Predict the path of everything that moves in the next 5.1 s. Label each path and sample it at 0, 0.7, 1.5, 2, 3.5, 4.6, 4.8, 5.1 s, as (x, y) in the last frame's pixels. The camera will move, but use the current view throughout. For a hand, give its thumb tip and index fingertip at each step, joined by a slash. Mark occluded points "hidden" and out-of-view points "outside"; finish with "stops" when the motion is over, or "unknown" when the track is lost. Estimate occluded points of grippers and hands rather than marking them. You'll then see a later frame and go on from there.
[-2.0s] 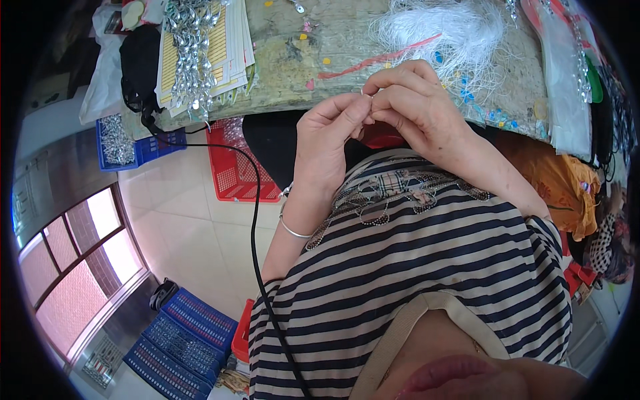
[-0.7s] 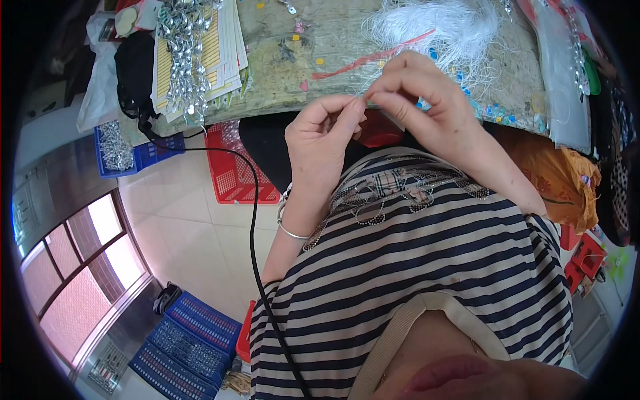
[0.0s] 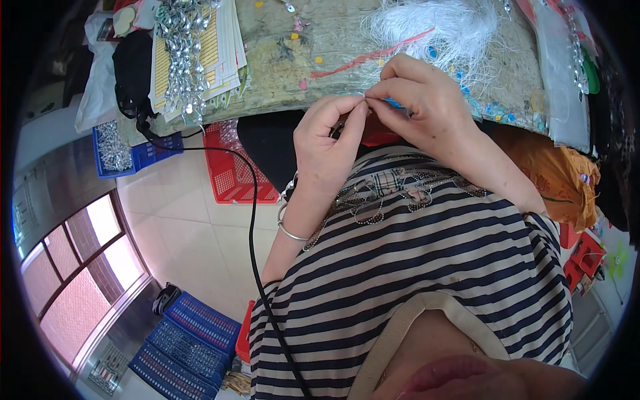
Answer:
silver twisted ornament: (291, 186) (285, 193) (277, 201) (355, 147) hidden hidden hidden hidden
silver twisted ornament: hidden hidden hidden hidden outside (335, 78) (336, 88) (330, 88)
white string: (364, 96) (363, 96) (367, 92) (398, 93) hidden hidden hidden hidden
left hand: (362, 108)/(362, 99) (358, 107)/(359, 101) (367, 114)/(370, 108) (353, 161)/(359, 144) (248, 50)/(247, 43) (337, 93)/(330, 72) (343, 104)/(344, 91) (344, 101)/(344, 89)
right hand: (379, 100)/(377, 91) (378, 99)/(368, 97) (378, 69)/(377, 80) (435, 11)/(428, 19) outside (406, 7)/(395, 1) (410, 0)/outside (426, 11)/(421, 6)

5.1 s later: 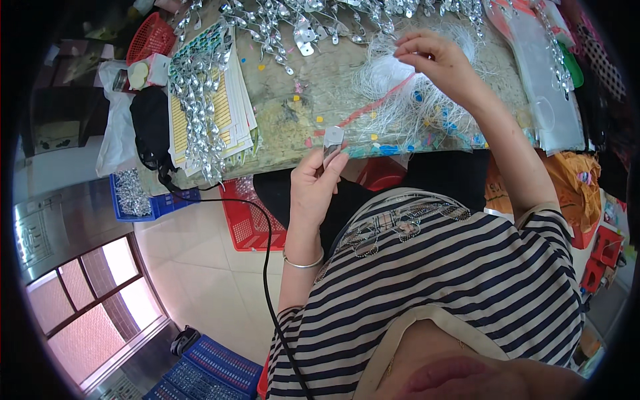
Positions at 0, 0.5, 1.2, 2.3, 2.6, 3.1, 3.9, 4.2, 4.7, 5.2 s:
silver twisted ornament: (331, 146) (323, 142) (338, 139) (334, 136) (340, 134) (341, 135) (344, 136) (346, 136) (351, 140) (355, 153)
white string: (402, 58) (367, 118) (364, 125) (357, 124) (355, 122) (357, 117) (360, 114) (363, 113) (364, 114) (365, 124)
left hand: (344, 157)/(343, 145) (350, 150)/(351, 144) (367, 150)/(368, 146) (338, 146)/(342, 129) (346, 153)/(337, 126) (346, 153)/(340, 129) (350, 157)/(339, 126) (351, 160)/(339, 128) (356, 164)/(344, 133) (364, 171)/(356, 134)
right hand: (405, 60)/(400, 55) (403, 112)/(396, 108) (404, 125)/(396, 120) (380, 135)/(376, 131) (369, 138)/(364, 136) (373, 131)/(354, 111) (373, 129)/(358, 102) (372, 130)/(357, 102) (370, 131)/(356, 104) (369, 133)/(356, 108)

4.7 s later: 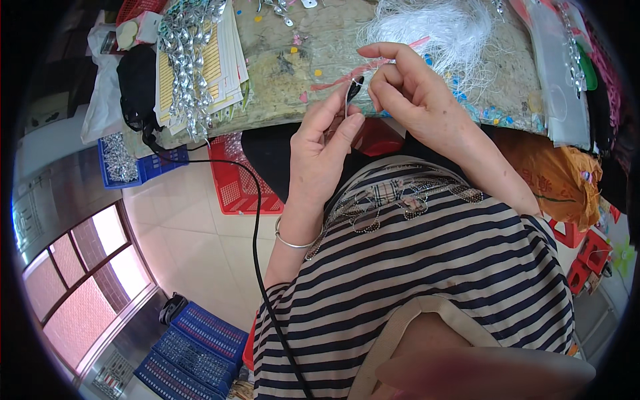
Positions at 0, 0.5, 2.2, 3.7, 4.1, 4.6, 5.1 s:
silver twisted ornament: (353, 94) (357, 108) (308, 144) (276, 197) stops
white string: (371, 67) (371, 77) (353, 117) (369, 88) (370, 102) (359, 108) (359, 106)
left hand: (357, 121)/(346, 86) (366, 129)/(360, 88) (304, 137)/(308, 130) (348, 112)/(354, 107) (359, 116)/(365, 111) (363, 118)/(368, 111) (358, 116)/(362, 109)
right hand: (377, 85)/(362, 56) (376, 87)/(362, 59) (404, 98)/(402, 95) (393, 76)/(381, 76) (376, 91)/(367, 93) (371, 105)/(364, 103) (370, 105)/(365, 102)

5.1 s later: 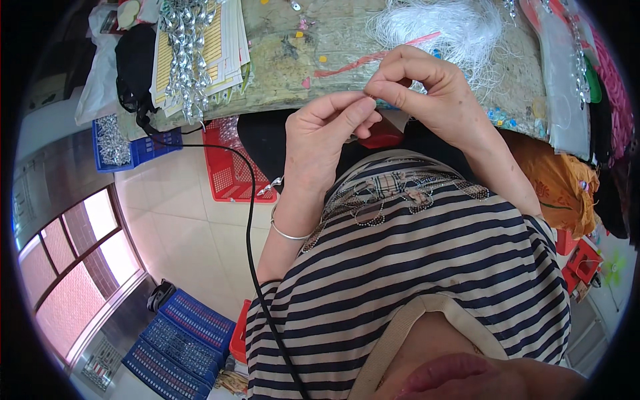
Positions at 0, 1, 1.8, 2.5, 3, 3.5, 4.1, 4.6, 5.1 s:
white string: (366, 94) (376, 94) (378, 103) (383, 97) (381, 84) (360, 95) (367, 97) (362, 95) (366, 99)
right hand: (379, 93)/(374, 90) (399, 84)/(378, 87) (388, 101)/(386, 95) (401, 90)/(401, 91) (414, 75)/(402, 89) (374, 113)/(372, 105) (371, 92)/(372, 98) (384, 79)/(377, 77) (383, 104)/(379, 94)

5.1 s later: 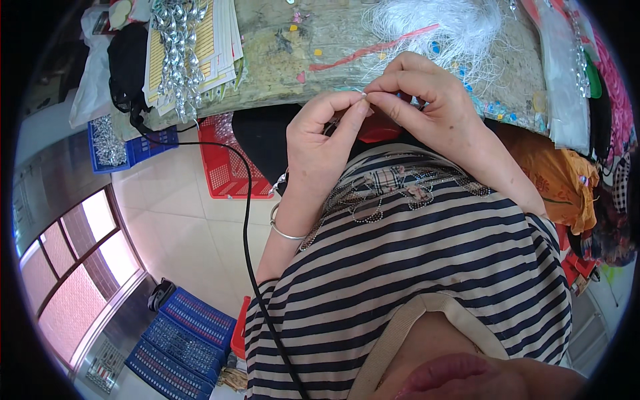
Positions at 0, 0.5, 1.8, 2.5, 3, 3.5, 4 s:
silver twisted ornament: (281, 180) (280, 182) (280, 186) (260, 200) (335, 140) (165, 28) (175, 23)
white string: (363, 93) (366, 93) (364, 98) (390, 78) (406, 62) hidden hidden
left hand: (363, 109)/(363, 97) (359, 100)/(362, 95) (365, 106)/(367, 101) (348, 128)/(351, 122) (330, 155)/(337, 143) (180, 44)/(176, 40) (185, 40)/(179, 28)
right hand: (381, 98)/(377, 88) (379, 94)/(379, 89) (377, 97)/(368, 93) (456, 6)/(450, 20) outside/(447, 5) (387, 34)/(376, 36) outside

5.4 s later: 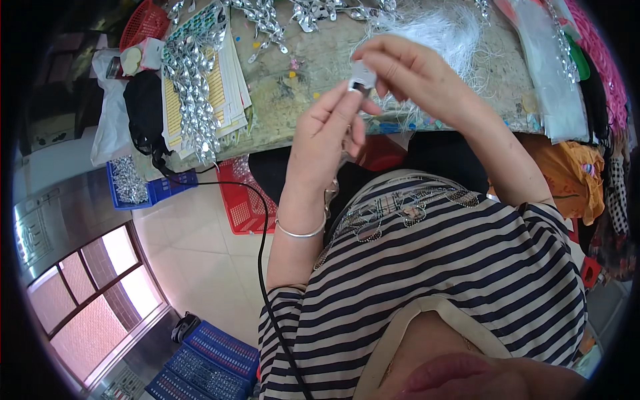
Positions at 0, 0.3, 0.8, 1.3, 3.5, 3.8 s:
silver twisted ornament: (357, 88) (323, 161) (322, 176) (318, 181) (341, 146) (351, 143)
white string: hidden hidden hidden (348, 119) (348, 134) (356, 134)
left hand: (350, 95)/(366, 96) (322, 129)/(335, 128) (323, 146)/(333, 140) (317, 148)/(324, 138) (350, 153)/(345, 126) (352, 163)/(349, 137)
right hand: (375, 57)/(364, 61) (393, 84)/(388, 79) (366, 113)/(360, 101) (360, 126)/(357, 118) (356, 122)/(353, 107) (355, 124)/(351, 123)

